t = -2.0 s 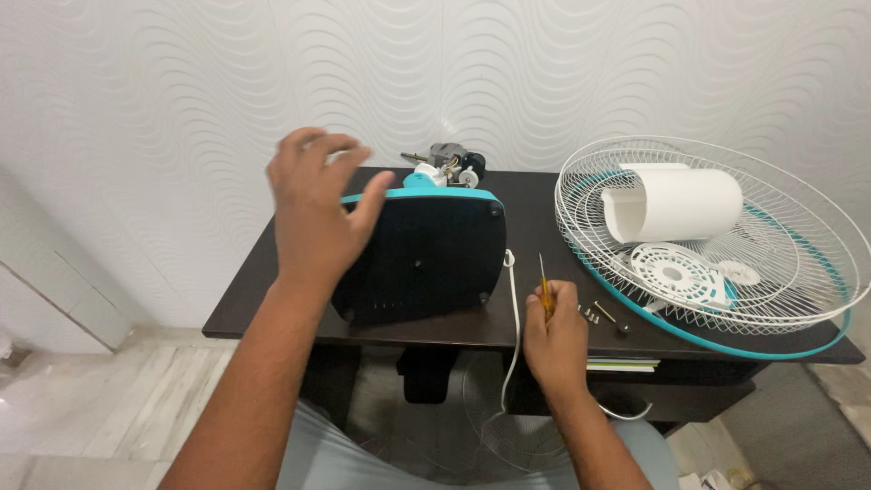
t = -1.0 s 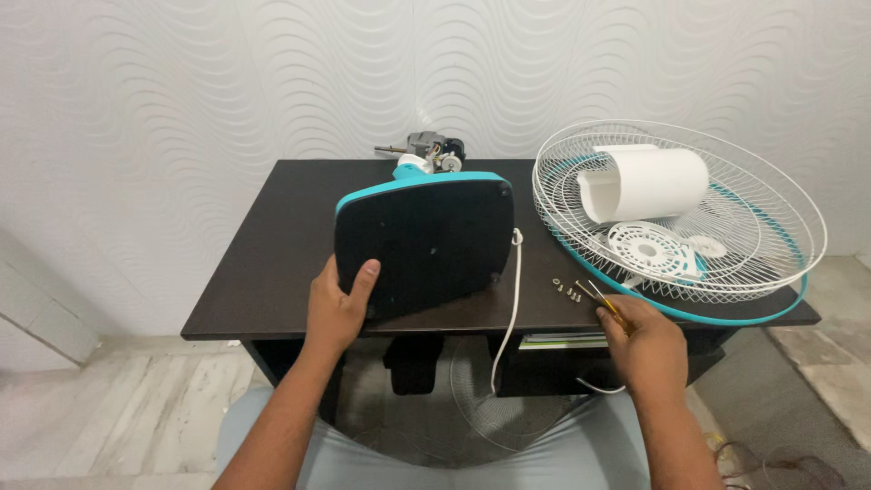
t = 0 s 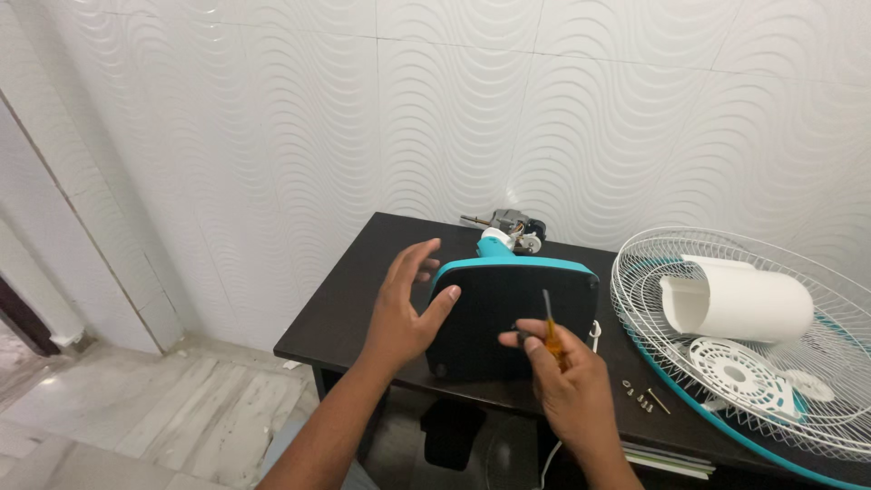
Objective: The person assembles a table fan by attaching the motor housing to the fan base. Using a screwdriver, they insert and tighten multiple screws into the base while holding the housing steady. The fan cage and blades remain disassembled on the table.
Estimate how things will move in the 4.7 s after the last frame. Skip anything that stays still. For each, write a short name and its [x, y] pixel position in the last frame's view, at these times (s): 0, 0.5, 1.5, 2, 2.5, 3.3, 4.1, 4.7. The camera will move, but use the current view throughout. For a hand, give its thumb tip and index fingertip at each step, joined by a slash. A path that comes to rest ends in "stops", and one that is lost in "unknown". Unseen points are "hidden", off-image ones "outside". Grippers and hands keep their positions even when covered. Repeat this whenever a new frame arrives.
teal fan body with black-bottomed base, motor and cord: [513, 310] [519, 286] [523, 293] [542, 300] stops
yellow-handled screwdriver: [553, 333] [496, 296] [488, 347] [493, 360] [501, 360] [489, 356] [502, 345] [512, 383]
small black rubber foot: [523, 338] [468, 296] [471, 348] [468, 358] [471, 357] stops
left hand: [452, 291]/[436, 246] [455, 301]/[442, 251] [444, 332]/[442, 322] [458, 343]/[464, 337] [461, 345]/[463, 335] [461, 346]/[463, 333] [465, 338]/[480, 325] [466, 335]/[485, 343]
right hand: [534, 342]/[523, 328] [474, 301]/[469, 292] [474, 353]/[472, 345] [478, 364]/[471, 357] [482, 363]/[477, 353] [477, 357]/[483, 351] [479, 353]/[489, 357] [507, 393]/[517, 378]

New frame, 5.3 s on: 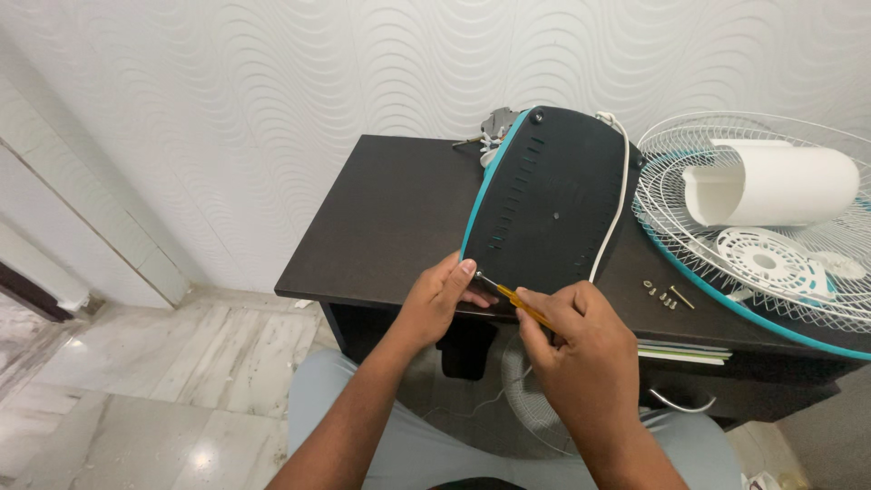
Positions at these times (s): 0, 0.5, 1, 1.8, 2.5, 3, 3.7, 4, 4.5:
right hand: [520, 313]/[522, 291] [517, 310]/[518, 290] [516, 308]/[516, 291] [514, 298]/[523, 296] [508, 296]/[527, 275] [513, 290]/[533, 272] [511, 302]/[531, 280] [507, 293]/[526, 286] [506, 293]/[525, 282]

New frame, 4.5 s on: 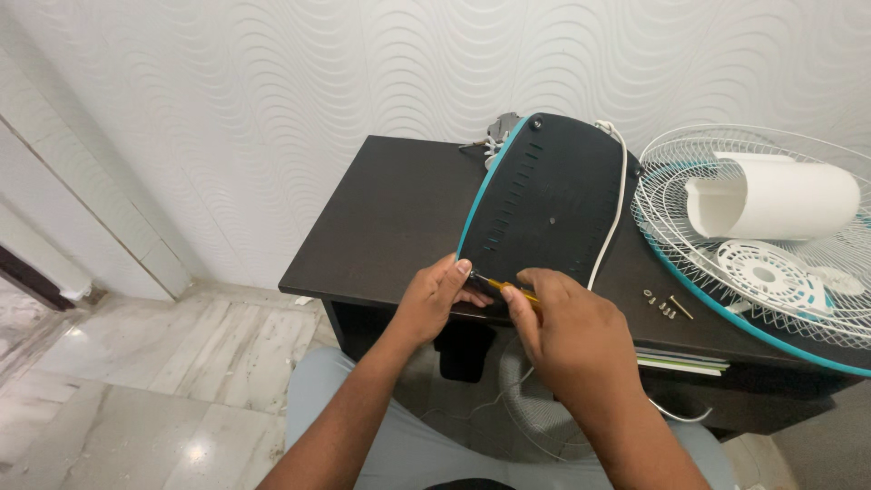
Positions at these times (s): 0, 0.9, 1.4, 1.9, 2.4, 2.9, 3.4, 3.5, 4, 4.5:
yellow-handled screwdriver: [517, 293] [511, 286] [507, 288] [503, 285] [494, 284] [490, 283] [491, 279] stops
left hand: [463, 259]/[484, 277] [464, 258]/[485, 277] [462, 260]/[486, 278] [461, 250]/[487, 264] [474, 232]/[479, 273] [475, 237]/[483, 276] [476, 240]/[486, 272] stops
right hand: [508, 296]/[526, 285] [509, 296]/[542, 303] [509, 300]/[523, 287] [503, 306]/[519, 285] [499, 307]/[519, 306] [508, 309]/[516, 296] [490, 299]/[513, 285] [506, 305]/[508, 290] [488, 284]/[517, 285] [526, 299]/[504, 270]

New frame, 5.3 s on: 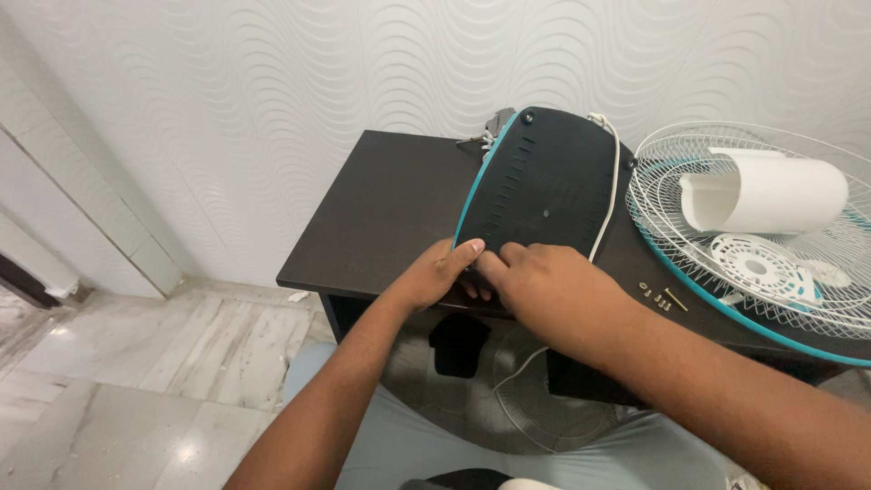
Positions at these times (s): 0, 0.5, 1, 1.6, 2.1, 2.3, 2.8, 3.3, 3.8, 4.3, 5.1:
right hand: [506, 295]/[500, 275] [518, 294]/[503, 268] [507, 282]/[510, 266] [501, 294]/[496, 273] [504, 297]/[487, 270] [509, 298]/[486, 273] [517, 305]/[487, 272] [494, 294]/[498, 279] [493, 293]/[505, 279] [482, 267]/[498, 282] [485, 284]/[490, 270]

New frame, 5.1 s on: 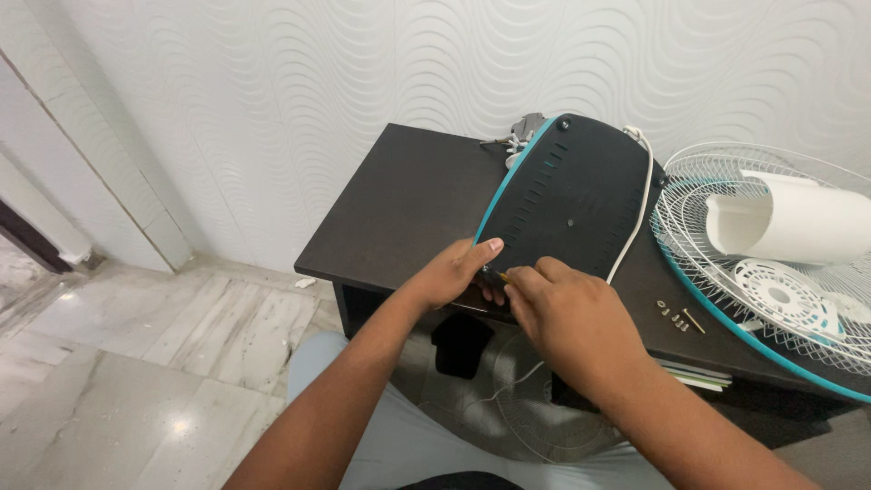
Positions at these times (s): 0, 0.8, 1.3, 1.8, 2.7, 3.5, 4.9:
yellow-handled screwdriver: [505, 278] [503, 277] hidden hidden [495, 271] [499, 269] [744, 388]
right hand: [510, 293]/[515, 278] [510, 297]/[515, 277] [501, 286]/[516, 295] [503, 273]/[524, 291] [525, 304]/[520, 288] [510, 279]/[514, 280] [779, 396]/[803, 396]

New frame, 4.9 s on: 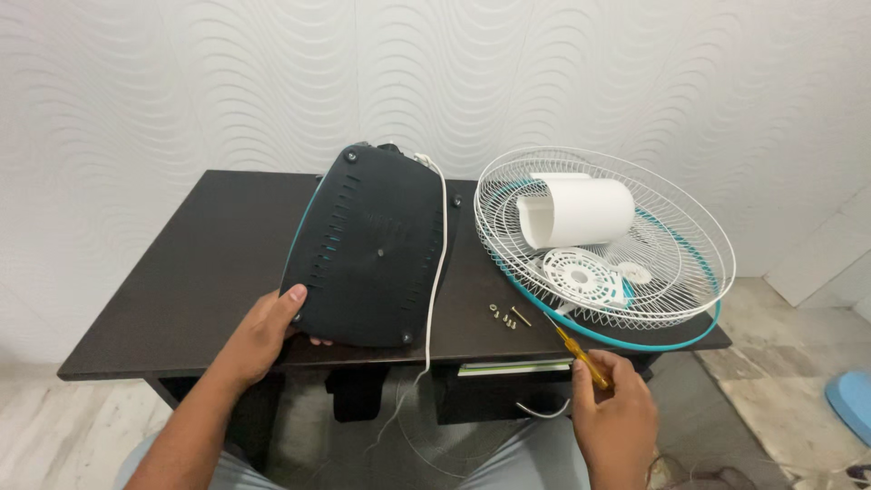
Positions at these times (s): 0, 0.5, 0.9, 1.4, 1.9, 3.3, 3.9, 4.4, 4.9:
teal fan body with black-bottomed base, motor and cord: [370, 246] [376, 242] [375, 243] [385, 256] [406, 242] [388, 238] [381, 231] [392, 228] [392, 221]
yellow-handled screwdriver: [578, 354] [551, 317] [555, 319] [554, 331] stops
small black rubber foot: [297, 318] [300, 311] [300, 313] [345, 299] [383, 287] hidden hidden hidden hidden
left hand: [299, 283]/[322, 322] [294, 281]/[326, 324] [291, 285]/[326, 320] [321, 303]/[343, 306] [339, 255]/[361, 257] [291, 199]/[240, 199] [257, 212]/[198, 221] [231, 214]/[189, 228] [222, 241]/[192, 242]
right hand: [579, 362]/[596, 356] [556, 331]/[568, 320] [551, 335]/[567, 328] [343, 359]/[423, 270] [377, 338]/[439, 264] [386, 344]/[437, 273] [396, 335]/[444, 286] [406, 314]/[427, 332] [416, 298]/[438, 307]

